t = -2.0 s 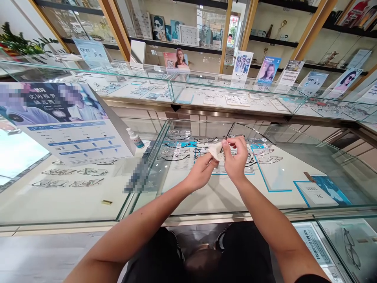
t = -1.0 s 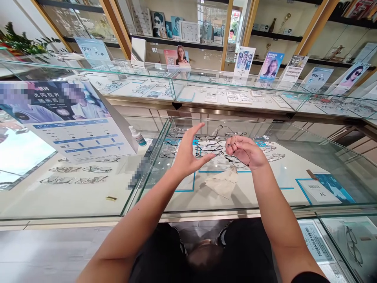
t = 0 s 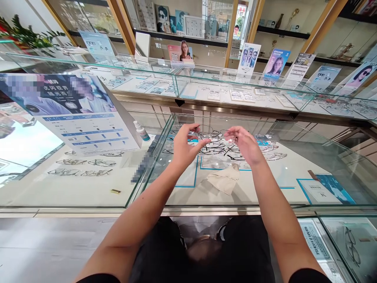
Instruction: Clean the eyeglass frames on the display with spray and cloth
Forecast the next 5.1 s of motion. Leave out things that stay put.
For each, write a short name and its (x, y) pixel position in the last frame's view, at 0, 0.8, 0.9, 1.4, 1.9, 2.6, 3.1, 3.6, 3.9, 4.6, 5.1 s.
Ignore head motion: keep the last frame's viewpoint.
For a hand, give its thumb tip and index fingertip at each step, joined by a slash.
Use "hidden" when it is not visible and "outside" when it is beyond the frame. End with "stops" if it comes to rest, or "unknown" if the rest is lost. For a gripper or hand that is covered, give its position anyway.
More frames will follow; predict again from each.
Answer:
thin black-rimmed eyeglasses: (213, 141) (237, 47) (228, 55) (224, 62) (221, 65) (221, 67) (221, 64) (220, 66) stops
left hand: (210, 139)/(200, 125) (226, 66)/(189, 8) (219, 72)/(181, 19) (211, 81)/(189, 45) (213, 79)/(188, 41) (209, 81)/(194, 54) (209, 78)/(188, 45) (209, 85)/(188, 47) (209, 83)/(192, 52) (215, 87)/(192, 51) (211, 81)/(194, 48)
right hand: (238, 132)/(230, 131) (251, 75)/(293, 31) (243, 80)/(280, 43) (237, 83)/(259, 54) (231, 89)/(250, 61) (229, 85)/(254, 59) (233, 86)/(256, 47) (232, 84)/(251, 54) (230, 86)/(248, 55) (232, 89)/(247, 62) (232, 87)/(247, 63)

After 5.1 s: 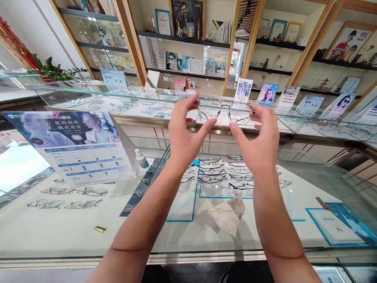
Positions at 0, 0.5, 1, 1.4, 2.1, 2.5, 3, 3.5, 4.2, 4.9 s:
thin black-rimmed eyeglasses: (224, 111) (225, 113) (224, 113) (222, 111) (222, 113) (226, 118) (227, 131) (224, 132) (222, 124) (215, 143)
left hand: (216, 121)/(201, 96) (217, 121)/(201, 103) (220, 124)/(200, 102) (214, 121)/(196, 102) (214, 122)/(194, 101) (218, 126)/(205, 104) (217, 127)/(207, 111) (225, 136)/(214, 111) (228, 129)/(224, 135) (212, 144)/(212, 145)
right hand: (234, 126)/(247, 107) (233, 126)/(244, 108) (233, 126)/(243, 109) (234, 122)/(247, 101) (255, 111)/(244, 107) (254, 116)/(248, 111) (231, 134)/(231, 138) (224, 135)/(228, 138) (225, 129)/(221, 132) (223, 126)/(232, 142)

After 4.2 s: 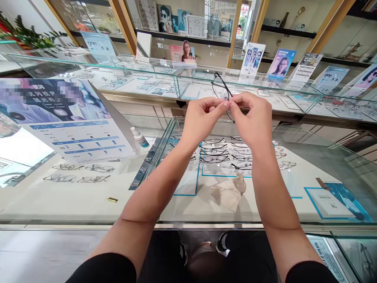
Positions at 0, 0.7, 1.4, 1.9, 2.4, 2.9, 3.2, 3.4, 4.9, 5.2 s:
thin black-rimmed eyeglasses: (226, 96) (217, 121) (214, 125) (211, 127) (179, 154) (183, 157) (193, 156) (214, 147) (218, 148) (218, 149)
left hand: (234, 103)/(228, 110) (214, 123)/(214, 124) (212, 132)/(211, 132) (218, 120)/(215, 123) (178, 157)/(181, 153) (179, 162)/(179, 162) (197, 156)/(192, 157) (212, 147)/(210, 148) (218, 148)/(215, 150) (219, 149)/(216, 151)
right hand: (230, 103)/(225, 107) (228, 98)/(237, 119) (219, 103)/(235, 124) (211, 104)/(234, 126) (194, 152)/(234, 152) (238, 189)/(255, 203) (237, 182)/(252, 196) (233, 153)/(237, 170) (218, 151)/(222, 153) (220, 152)/(223, 154)

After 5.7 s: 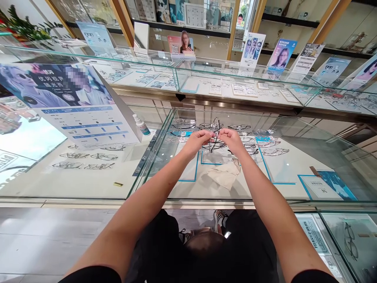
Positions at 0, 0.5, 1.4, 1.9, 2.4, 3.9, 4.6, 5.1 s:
thin black-rimmed eyeglasses: (216, 135) (216, 135) (207, 126) (211, 123) (214, 126) (219, 132) (218, 132) (223, 129)
small white spray bottle: (141, 125) (141, 125) (141, 125) (141, 125) (141, 125) (143, 126) (144, 127) (176, 115)
left hand: (215, 132)/(213, 137) (215, 134)/(215, 137) (205, 125)/(206, 126) (208, 127)/(208, 130) (213, 131)/(213, 133) (159, 123)/(148, 115) (160, 127)/(148, 120) (183, 119)/(185, 118)
right hand: (218, 136)/(220, 138) (218, 136)/(221, 138) (213, 136)/(206, 132) (223, 128)/(226, 112) (210, 139)/(208, 129) (216, 134)/(215, 130) (217, 133)/(214, 132) (224, 129)/(219, 130)

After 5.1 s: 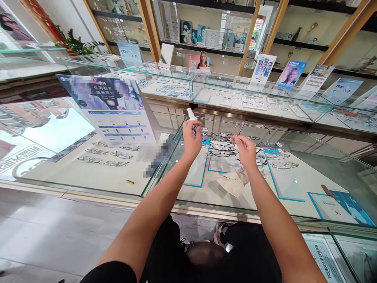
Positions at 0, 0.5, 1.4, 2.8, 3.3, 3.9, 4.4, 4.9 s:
thin black-rimmed eyeglasses: (234, 138) (235, 139) (225, 147) (236, 140) (235, 140) (236, 140) (242, 136) (248, 132)
small white spray bottle: (194, 123) (210, 135) (214, 139) (208, 133) (186, 132) (166, 132) stops
left hand: (200, 126)/(201, 125) (212, 130)/(218, 133) (217, 134)/(218, 143) (213, 133)/(211, 137) unknown
right hand: (236, 138)/(231, 139) (235, 137)/(230, 141) (224, 146)/(219, 150) (237, 139)/(232, 140) (237, 139)/(233, 141) (236, 139)/(232, 141) (241, 136)/(236, 138) (247, 132)/(241, 134)

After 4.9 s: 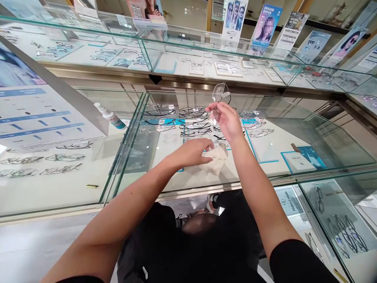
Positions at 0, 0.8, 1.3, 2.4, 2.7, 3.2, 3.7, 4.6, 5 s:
thin black-rimmed eyeglasses: (218, 103) (218, 103) (215, 104) (195, 128) (190, 128) stops
beige cleaning cloth: (216, 160) (203, 153) (184, 142) (181, 114) (180, 118) (179, 118) (180, 118) (179, 118) (177, 116)
left hand: (210, 160)/(211, 152) (206, 143)/(203, 141) (197, 128)/(193, 131) (174, 103)/(181, 109) (184, 111)/(180, 113) (187, 110)/(186, 116) (191, 116)/(190, 121) (190, 119)/(190, 118) (183, 113)/(188, 119)
right hand: (217, 102)/(211, 106) (218, 101)/(211, 108) (214, 105)/(209, 110) (194, 122)/(190, 128) (192, 125)/(188, 132) (189, 127)/(186, 134) (189, 128)/(187, 135) (188, 132)/(186, 140) (190, 128)/(187, 137)

